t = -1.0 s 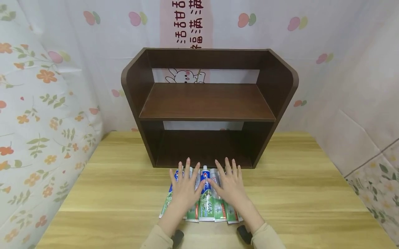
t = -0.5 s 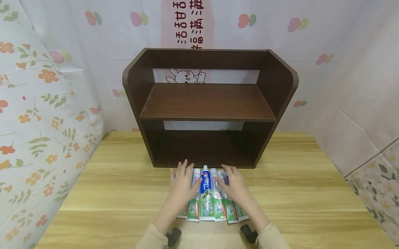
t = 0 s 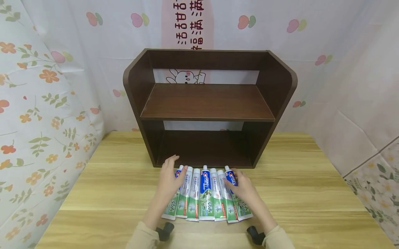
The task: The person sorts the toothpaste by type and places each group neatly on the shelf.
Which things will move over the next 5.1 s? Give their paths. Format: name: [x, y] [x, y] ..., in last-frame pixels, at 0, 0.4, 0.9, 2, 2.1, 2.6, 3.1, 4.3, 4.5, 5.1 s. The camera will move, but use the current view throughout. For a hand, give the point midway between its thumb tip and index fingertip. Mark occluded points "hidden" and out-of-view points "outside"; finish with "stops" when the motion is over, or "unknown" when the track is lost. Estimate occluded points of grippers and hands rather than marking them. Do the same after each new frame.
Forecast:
blue and green Crest toothpaste tube: [236, 194] [236, 194] [236, 194] [236, 194] [236, 194] [236, 194] [236, 194] [238, 192] [237, 190] [231, 185]
left hand: [184, 162] [172, 158] [163, 159] [151, 153] [151, 152] [154, 148] [153, 145] stops
right hand: [230, 176] [234, 179] [235, 181] [236, 187] [237, 187] [236, 187] [236, 187] [238, 188] [238, 186] [231, 180]

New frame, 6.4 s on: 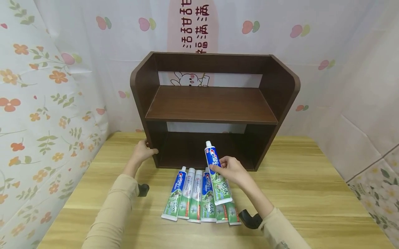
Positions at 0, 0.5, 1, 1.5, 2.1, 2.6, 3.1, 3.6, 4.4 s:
blue and green Crest toothpaste tube: [217, 173] [212, 168] [206, 161] [199, 151] [194, 136] [189, 127] [182, 116] [174, 109] [170, 102]
right hand: [217, 167] [213, 161] [206, 154] [200, 143] [194, 129] [190, 121] [183, 111] [176, 101] [173, 94]

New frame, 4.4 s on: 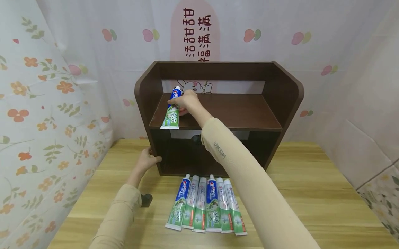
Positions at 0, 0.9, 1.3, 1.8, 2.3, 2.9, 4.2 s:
right hand: [177, 101] [183, 95] [195, 98] [204, 121] [221, 163] [231, 182] [234, 200]

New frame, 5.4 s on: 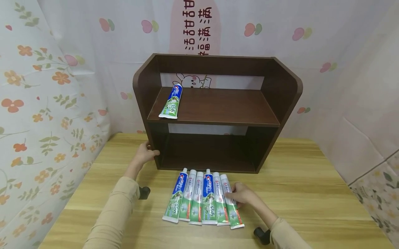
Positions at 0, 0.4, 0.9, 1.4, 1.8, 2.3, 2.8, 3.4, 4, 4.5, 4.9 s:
slim white and green toothpaste tube: [231, 201] [231, 200] [229, 193] [222, 185] [215, 179] [208, 172] [202, 164] [194, 158] [187, 155] [183, 153] [182, 153]
right hand: [231, 197] [232, 196] [229, 188] [222, 180] [215, 175] [211, 168] [204, 159] [195, 153] [190, 150] [187, 147] [185, 146]

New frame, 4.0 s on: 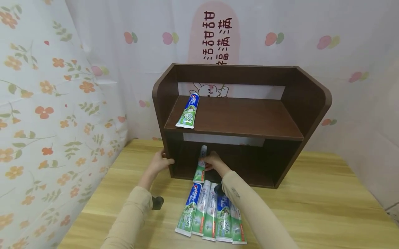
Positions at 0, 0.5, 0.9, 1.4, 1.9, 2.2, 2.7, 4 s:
right hand: [204, 159] [201, 155] [199, 154] [204, 158] [214, 164] [219, 168] [230, 175] [237, 206]

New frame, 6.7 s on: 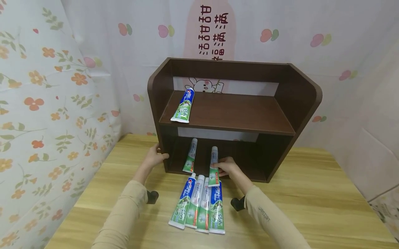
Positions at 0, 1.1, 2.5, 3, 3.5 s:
slim white and green toothpaste tube: [214, 167] [209, 157] stops
right hand: [216, 165] [211, 154] [220, 163] [224, 173] [227, 186]

